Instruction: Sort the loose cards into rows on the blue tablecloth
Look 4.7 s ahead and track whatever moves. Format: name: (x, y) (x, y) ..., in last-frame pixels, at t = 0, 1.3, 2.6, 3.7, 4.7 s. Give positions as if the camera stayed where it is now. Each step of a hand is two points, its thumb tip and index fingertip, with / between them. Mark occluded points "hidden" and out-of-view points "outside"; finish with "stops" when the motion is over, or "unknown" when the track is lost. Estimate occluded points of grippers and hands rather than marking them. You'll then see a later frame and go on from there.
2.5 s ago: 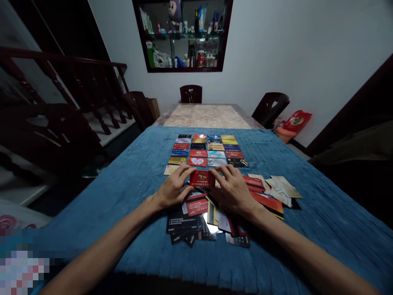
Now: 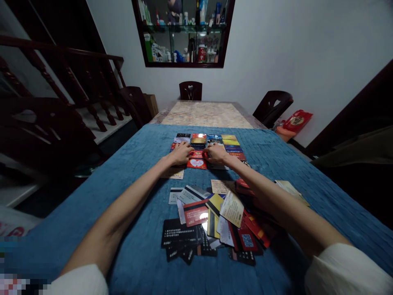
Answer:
black card with beige back: (233, 209) (233, 209) (215, 194) (211, 183) (215, 185)
left hand: (191, 156)/(194, 154) (230, 228)/(235, 214) (210, 205)/(209, 203) (201, 187)/(208, 186) (205, 193)/(212, 197)
right hand: (206, 158)/(203, 154) (227, 188)/(222, 188) (222, 200)/(215, 195) (225, 187)/(216, 182) (228, 189)/(225, 191)

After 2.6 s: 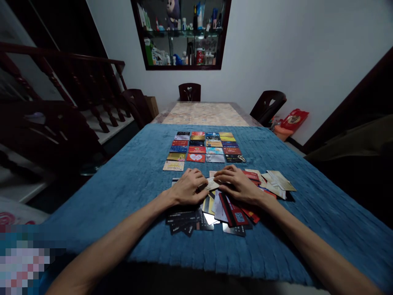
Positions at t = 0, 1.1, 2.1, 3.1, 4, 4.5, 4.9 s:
black card with beige back: (213, 184) (209, 175) (213, 176) (214, 182) (212, 179) stops
left hand: (207, 191)/(207, 189) (199, 176)/(206, 175) (203, 181)/(209, 184) (202, 182)/(206, 176) (202, 182)/(207, 177) (200, 178)/(204, 173) (200, 175)/(204, 170)
right hand: (218, 186)/(212, 183) (221, 176)/(213, 172) (222, 175)/(220, 177) (220, 177)/(216, 176) (216, 182)/(213, 175) (221, 186)/(213, 171) (220, 185)/(215, 169)

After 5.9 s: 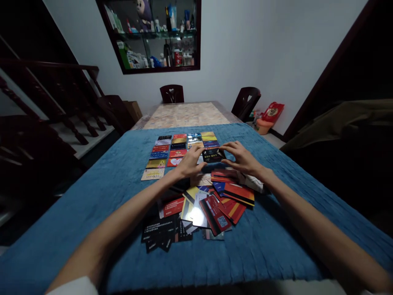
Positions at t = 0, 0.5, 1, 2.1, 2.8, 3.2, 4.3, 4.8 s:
left hand: (205, 163)/(209, 151) (209, 160)/(210, 153) (209, 161)/(211, 157) (209, 161)/(211, 160) (219, 179)/(221, 177) (217, 182)/(218, 180) (205, 172)/(212, 171) (205, 171)/(212, 169)
right hand: (221, 160)/(216, 150) (223, 159)/(219, 153) (223, 161)/(220, 157) (225, 160)/(222, 157) (225, 177)/(223, 174) (225, 181)/(223, 178) (230, 172)/(223, 171) (229, 170)/(225, 169)

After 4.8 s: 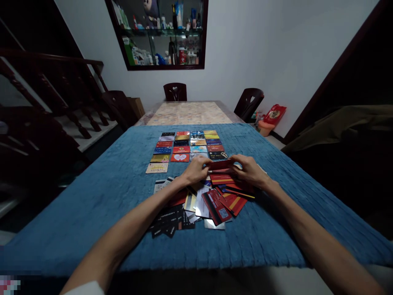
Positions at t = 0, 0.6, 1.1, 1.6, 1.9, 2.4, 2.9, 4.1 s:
red card with magnetic stripe: (221, 165) (215, 160) (207, 163) (201, 163) (200, 162) (194, 161) (177, 151) (162, 141)
left hand: (208, 167)/(214, 165) (203, 161)/(208, 161) (195, 164)/(202, 163) (190, 164)/(198, 156) (188, 168)/(196, 154) (185, 168)/(191, 153) (170, 159)/(175, 145) (161, 147)/(164, 144)
right hand: (231, 166)/(227, 165) (226, 166)/(221, 154) (218, 167)/(213, 158) (212, 167)/(208, 156) (211, 167)/(207, 156) (204, 167)/(200, 156) (189, 155)/(183, 145) (171, 146)/(170, 143)

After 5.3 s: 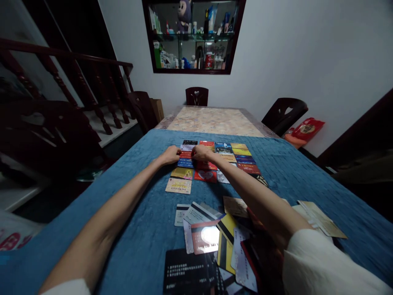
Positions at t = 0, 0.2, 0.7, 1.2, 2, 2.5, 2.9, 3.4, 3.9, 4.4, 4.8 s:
red card with white text: (205, 238) (205, 238) (205, 238) (205, 238) (205, 238) (203, 229) (201, 230) (199, 227) (198, 221) (200, 213) (202, 215)
left hand: (182, 157)/(183, 158) (181, 157)/(183, 157) (182, 160)/(186, 158) (202, 190)/(208, 188) (200, 213)/(204, 203) (199, 225)/(203, 209) (203, 246)/(203, 215) (200, 243)/(196, 220) (183, 224)/(195, 221) (181, 219)/(190, 222) (194, 218)/(196, 223)
right hand: (193, 157)/(193, 156) (193, 157)/(193, 155) (201, 160)/(196, 156) (217, 183)/(210, 180) (211, 221)/(206, 214) (208, 242)/(203, 220) (209, 239)/(203, 220) (207, 235)/(203, 222) (210, 221)/(205, 217) (212, 215)/(208, 216) (212, 214)/(208, 215)

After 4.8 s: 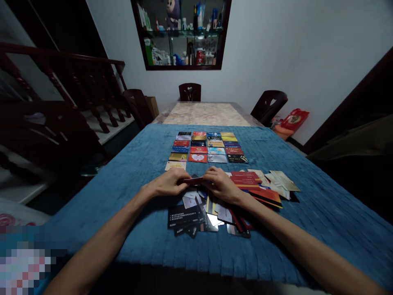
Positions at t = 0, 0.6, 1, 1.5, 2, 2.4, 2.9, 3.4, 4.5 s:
red card with white text: (194, 181) (194, 174) (192, 175) (193, 174) (195, 173) (197, 176) (196, 177) (197, 175) (196, 170)
left hand: (188, 184)/(189, 189) (190, 177)/(193, 179) (193, 178)/(192, 178) (196, 178)/(192, 177) (191, 175)/(190, 175) (187, 175)/(190, 173) (186, 177)/(189, 178) (185, 175)/(188, 175) (186, 173)/(191, 163)
right hand: (202, 182)/(199, 184) (201, 181)/(199, 178) (201, 183)/(199, 181) (202, 182)/(199, 181) (207, 174)/(202, 174) (207, 174)/(202, 175) (206, 176)/(200, 172) (204, 180)/(198, 168) (207, 175)/(200, 164)

